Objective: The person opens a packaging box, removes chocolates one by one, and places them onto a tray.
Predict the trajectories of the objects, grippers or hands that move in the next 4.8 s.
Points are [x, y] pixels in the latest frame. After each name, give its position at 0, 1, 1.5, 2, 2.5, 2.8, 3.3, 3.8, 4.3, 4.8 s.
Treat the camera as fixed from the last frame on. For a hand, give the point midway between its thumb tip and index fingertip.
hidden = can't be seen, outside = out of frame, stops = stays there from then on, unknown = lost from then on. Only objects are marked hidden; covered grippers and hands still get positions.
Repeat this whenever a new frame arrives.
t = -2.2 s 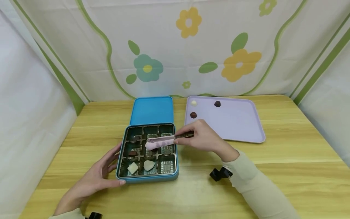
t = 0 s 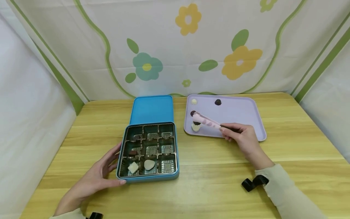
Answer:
pink-tipped tongs: [212, 123] [234, 118] [235, 117] [239, 120] [239, 121] [239, 121] [238, 122] [242, 123] [242, 122] [238, 119]
dark round chocolate: [196, 122] [221, 117] [220, 118] [220, 118] [222, 116] [223, 117] [223, 118] [225, 119] [225, 118] [222, 113]
right hand: [221, 128] [241, 121] [244, 121] [249, 123] [249, 124] [248, 124] [249, 125] [252, 125] [251, 126] [246, 122]

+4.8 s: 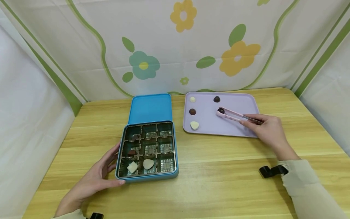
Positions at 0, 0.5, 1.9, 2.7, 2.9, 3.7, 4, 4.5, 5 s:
pink-tipped tongs: [237, 116] [237, 115] [236, 117] [236, 115] [236, 114] [229, 113] [202, 123] [168, 152] [156, 157]
right hand: [245, 119] [244, 118] [245, 117] [245, 119] [245, 118] [237, 118] [211, 127] [177, 153] [161, 158]

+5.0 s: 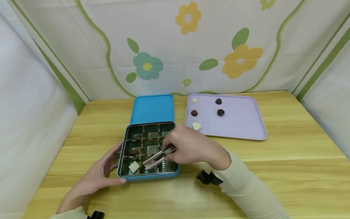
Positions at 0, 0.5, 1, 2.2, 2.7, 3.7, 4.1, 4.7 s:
pink-tipped tongs: [159, 157] [158, 158] [163, 151] [186, 142] [220, 132] [243, 127] stops
white heart-shaped chocolate: [149, 164] [149, 165] [147, 159] [166, 144] [201, 130] [222, 124] stops
right hand: [163, 158] [163, 159] [170, 152] [197, 142] [231, 136] [253, 130] stops

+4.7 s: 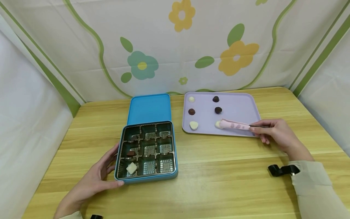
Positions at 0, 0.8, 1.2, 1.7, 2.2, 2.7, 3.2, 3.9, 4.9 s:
pink-tipped tongs: [242, 126] [245, 125] [245, 124] [242, 124] [229, 125] [200, 135] [165, 146] [140, 161] [139, 148]
right hand: [252, 129] [254, 127] [255, 127] [251, 128] [239, 129] [210, 138] [174, 146] [142, 163] [144, 150]

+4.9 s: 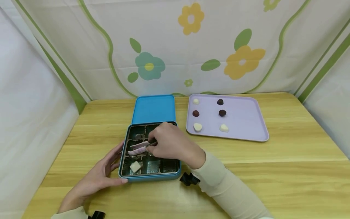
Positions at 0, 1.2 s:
pink-tipped tongs: [143, 147] [157, 135]
brown rectangular chocolate: [135, 151] [140, 134]
right hand: [149, 149] [166, 136]

